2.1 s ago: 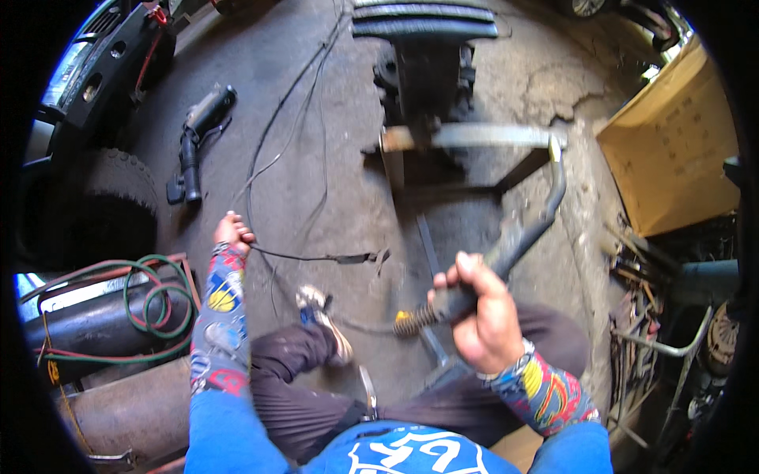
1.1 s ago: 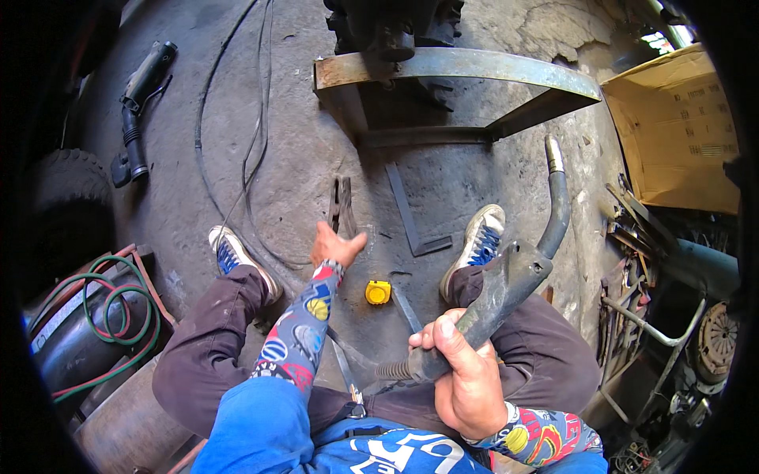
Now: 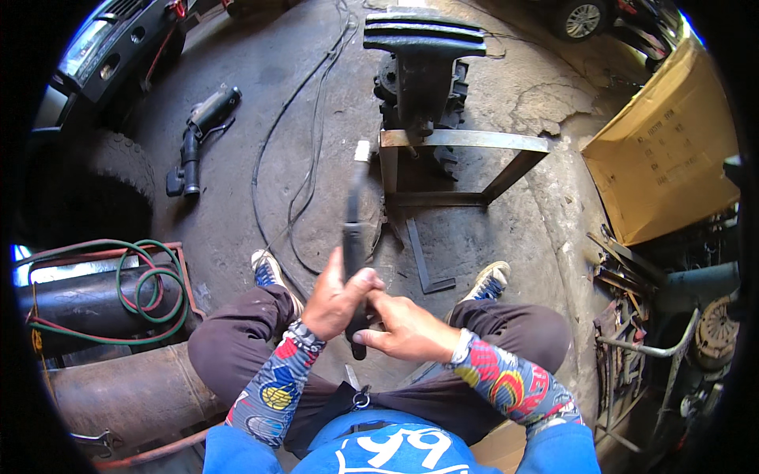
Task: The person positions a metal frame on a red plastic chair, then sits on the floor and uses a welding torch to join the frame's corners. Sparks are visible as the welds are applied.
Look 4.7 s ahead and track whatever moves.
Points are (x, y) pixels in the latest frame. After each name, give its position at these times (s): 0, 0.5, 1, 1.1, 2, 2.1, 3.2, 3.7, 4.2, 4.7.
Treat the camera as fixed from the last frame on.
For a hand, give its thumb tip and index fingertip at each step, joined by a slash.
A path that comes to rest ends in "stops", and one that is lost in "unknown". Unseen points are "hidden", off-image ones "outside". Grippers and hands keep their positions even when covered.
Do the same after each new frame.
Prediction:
black MIG welding torch: (355, 246) (337, 210) (341, 208) (340, 207) (342, 204) (342, 204) (321, 216) (325, 222) (339, 236) (370, 250)
left hand: (371, 267)/(364, 249) (340, 219)/(342, 236) (342, 218)/(350, 237) (341, 216)/(347, 236) (344, 213)/(346, 236) (344, 213)/(347, 234) (313, 223)/(333, 230) (317, 229)/(331, 236) (336, 239)/(340, 253) (368, 232)/(377, 249)
right hand: (359, 333)/(364, 304) (337, 241)/(366, 190) (343, 244)/(367, 197) (341, 245)/(365, 200) (342, 241)/(367, 199) (341, 240)/(368, 197) (316, 259)/(351, 202) (319, 269)/(356, 206) (334, 276)/(349, 246) (333, 284)/(342, 277)

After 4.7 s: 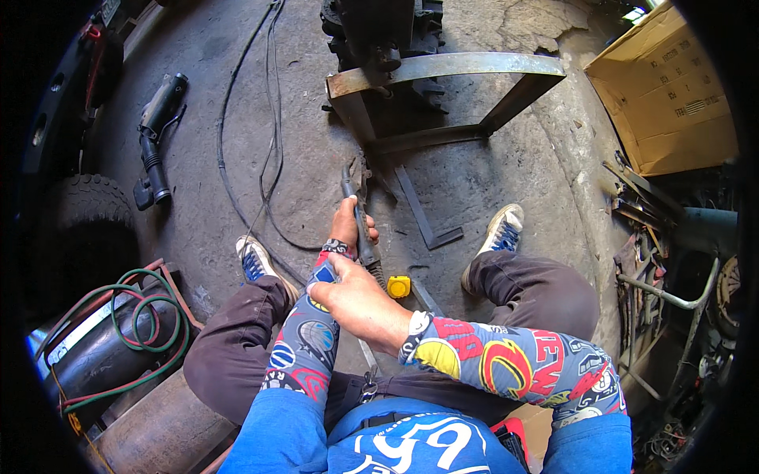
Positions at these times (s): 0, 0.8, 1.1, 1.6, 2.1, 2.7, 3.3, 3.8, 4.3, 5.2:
black MIG welding torch: (357, 216) (292, 194) (266, 213) (274, 208) (268, 208) (127, 289) (135, 275) (131, 271) (142, 269) (247, 235)
welding ground clamp with cable: (364, 180) (364, 180) (364, 180) (364, 180) (364, 180) (364, 180) (363, 172) (383, 193) (337, 203) (345, 228)
left hand: (351, 195)/(366, 212) (281, 200)/(308, 219) (263, 237)/(295, 226) (271, 229)/(299, 229) (266, 228)/(294, 219) (118, 303)/(138, 267) (117, 287)/(174, 271) (108, 295)/(159, 251) (134, 298)/(167, 242) (283, 247)/(284, 235)
right hand: (311, 288)/(325, 266) (299, 272)/(323, 204) (276, 309)/(295, 180) (283, 297)/(306, 181) (276, 298)/(296, 175) (357, 207)/(398, 190) (377, 198)/(398, 173) (385, 217)/(409, 202) (374, 215)/(340, 198) (368, 271)/(356, 188)

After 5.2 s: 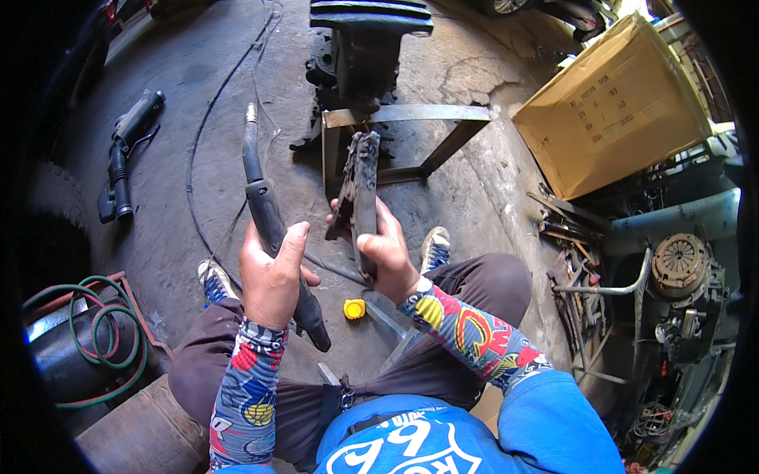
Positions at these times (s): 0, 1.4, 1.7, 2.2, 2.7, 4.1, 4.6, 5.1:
black MIG welding torch: (264, 213) (266, 226) (271, 215) (278, 219) (288, 212) (303, 198) stops
welding ground clamp with cable: (359, 196) (437, 193) (437, 191) (437, 192) (445, 189) stops
left hand: (299, 220)/(290, 220) (278, 224)/(276, 226) (283, 217)/(280, 218) (281, 221)/(287, 225) (298, 222)/(300, 221) (305, 208)/(312, 214) stops
right hand: (362, 241)/(345, 192) (429, 211)/(444, 201) (434, 210)/(447, 194) (431, 208)/(445, 190) (398, 225)/(400, 212) (311, 253)/(327, 177) (305, 260)/(326, 184) (310, 261)/(325, 183)

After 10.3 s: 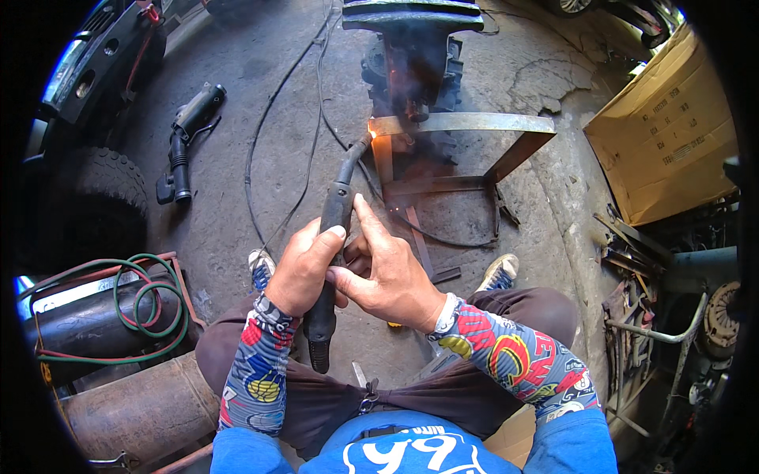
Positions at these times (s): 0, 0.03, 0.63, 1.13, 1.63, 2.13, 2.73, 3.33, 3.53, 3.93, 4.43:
black MIG welding torch: (337, 213) (337, 213) (321, 186) (334, 161) (342, 169) stops
left hand: (339, 227)/(350, 232) (339, 227)/(349, 234) (316, 200)/(337, 205) (325, 160)/(343, 192) (337, 171)/(348, 200) stops
right hand: (334, 276)/(362, 198) (333, 276)/(363, 198) (318, 273)/(353, 176) (316, 240)/(358, 160) (324, 250)/(365, 169) (325, 247)/(360, 177) (325, 242)/(365, 173) (329, 243)/(362, 185) (327, 241)/(364, 177) (326, 242)/(368, 172) (322, 243)/(367, 167)

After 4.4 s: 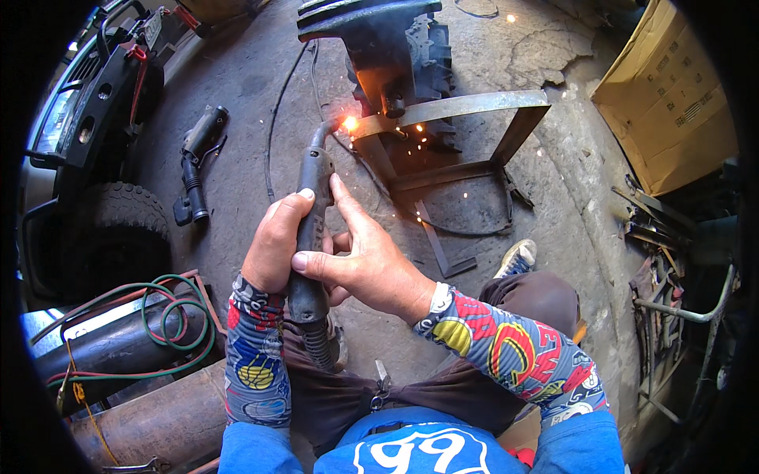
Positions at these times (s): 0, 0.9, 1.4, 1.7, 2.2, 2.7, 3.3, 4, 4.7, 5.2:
right hand: (298, 262)/(345, 179) (307, 262)/(341, 196) (304, 261)/(347, 184) (304, 265)/(339, 194) (302, 268)/(340, 197) (302, 268)/(341, 194) (299, 270)/(345, 188) (304, 270)/(345, 196) stops

